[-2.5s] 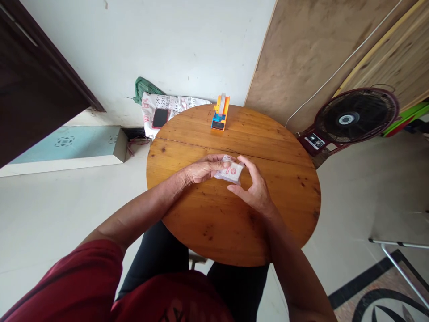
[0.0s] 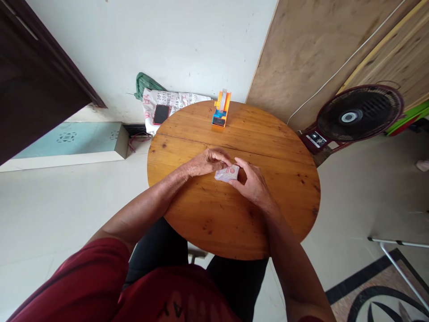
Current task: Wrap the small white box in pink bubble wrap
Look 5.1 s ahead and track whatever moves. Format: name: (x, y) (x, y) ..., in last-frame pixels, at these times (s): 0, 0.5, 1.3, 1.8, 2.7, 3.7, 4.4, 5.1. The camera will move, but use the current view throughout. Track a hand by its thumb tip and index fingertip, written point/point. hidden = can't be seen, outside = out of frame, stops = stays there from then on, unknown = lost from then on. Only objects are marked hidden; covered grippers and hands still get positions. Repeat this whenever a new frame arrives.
left hand: (229, 168)/(232, 168) (224, 165)/(228, 157) (229, 171)/(227, 167) (227, 172)/(229, 168) (225, 167)/(229, 161) (220, 161)/(221, 160) (225, 182)/(230, 167) (224, 180)/(224, 164)
right hand: (231, 179)/(233, 158) (231, 182)/(234, 158) (230, 179)/(233, 160) (228, 182)/(231, 160) (245, 170)/(240, 171) (235, 182)/(235, 157) (229, 180)/(234, 159) (238, 183)/(236, 171)

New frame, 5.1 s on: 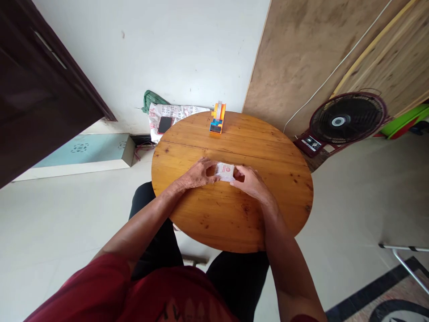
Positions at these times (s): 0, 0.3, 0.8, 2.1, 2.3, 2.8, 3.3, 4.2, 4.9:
left hand: (220, 180)/(220, 165) (221, 178)/(222, 172) (215, 174)/(219, 166) (222, 179)/(224, 159) (221, 178)/(225, 160) (219, 182)/(223, 160) (214, 173)/(218, 164) (213, 164)/(213, 160) (221, 173)/(222, 164)
right hand: (233, 182)/(231, 172) (232, 179)/(228, 173) (239, 181)/(237, 182) (230, 174)/(229, 166) (229, 174)/(229, 166) (228, 172)/(228, 166) (241, 174)/(237, 173) (241, 173)/(236, 169) (230, 168)/(226, 169)

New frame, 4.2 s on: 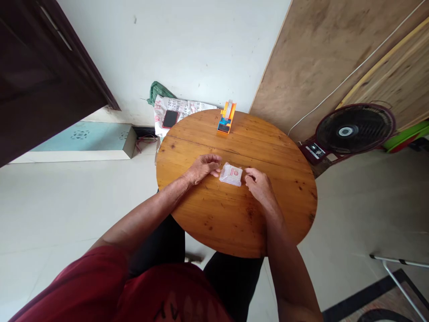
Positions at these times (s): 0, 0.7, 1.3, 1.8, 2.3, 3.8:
small white box: (231, 174) (232, 175) (234, 176) (228, 186) (220, 195) (235, 180)
pink bubble wrap sheet: (231, 174) (231, 176) (234, 176) (236, 178) (232, 184) (239, 172)
left hand: (221, 165)/(220, 161) (228, 175)/(230, 165) (233, 183)/(234, 165) (234, 179)/(238, 168) (233, 177)/(230, 173) (230, 170)/(230, 155)
right hand: (247, 176)/(242, 171) (237, 171)/(234, 171) (246, 166)/(242, 169) (261, 164)/(257, 166) (266, 160)/(261, 162) (251, 168)/(253, 163)

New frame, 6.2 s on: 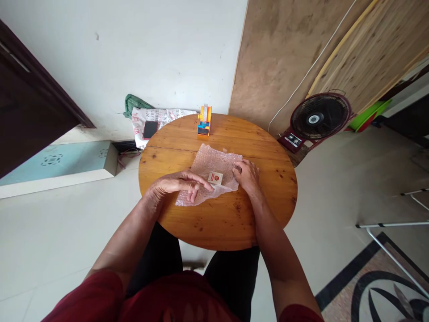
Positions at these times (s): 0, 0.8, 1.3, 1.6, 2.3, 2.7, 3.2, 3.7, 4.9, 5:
pink bubble wrap sheet: (211, 175) (213, 184) (214, 180) (215, 180) (215, 181) (213, 180) (207, 180) (212, 177) (204, 179) (205, 179)
left hand: (201, 189)/(212, 190) (211, 165)/(214, 165) (212, 169)/(218, 161) (212, 169)/(214, 158) stops
right hand: (234, 169)/(234, 166) (237, 165)/(235, 162) (235, 164)/(236, 157) (236, 164)/(238, 157) (237, 165)/(238, 152) (234, 165)/(229, 160) (219, 172)/(210, 164) (225, 161)/(223, 166) (186, 160)/(188, 169) (196, 158)/(197, 165)

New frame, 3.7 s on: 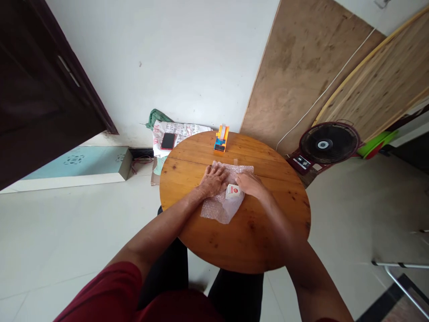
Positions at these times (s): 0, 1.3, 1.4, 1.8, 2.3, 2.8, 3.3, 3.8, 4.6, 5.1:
right hand: (240, 179)/(237, 183) (207, 175)/(207, 183) (216, 174)/(215, 181) (240, 184)/(241, 187) unknown

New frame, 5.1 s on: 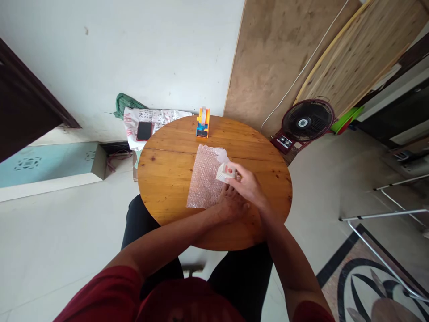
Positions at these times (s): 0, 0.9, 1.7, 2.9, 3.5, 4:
small white box: (225, 174) (264, 172) stops
right hand: (230, 178)/(227, 164) (227, 179)/(219, 174) (231, 174)/(227, 168) (234, 171)/(233, 164) (221, 173)/(221, 162) (233, 171)/(235, 162)

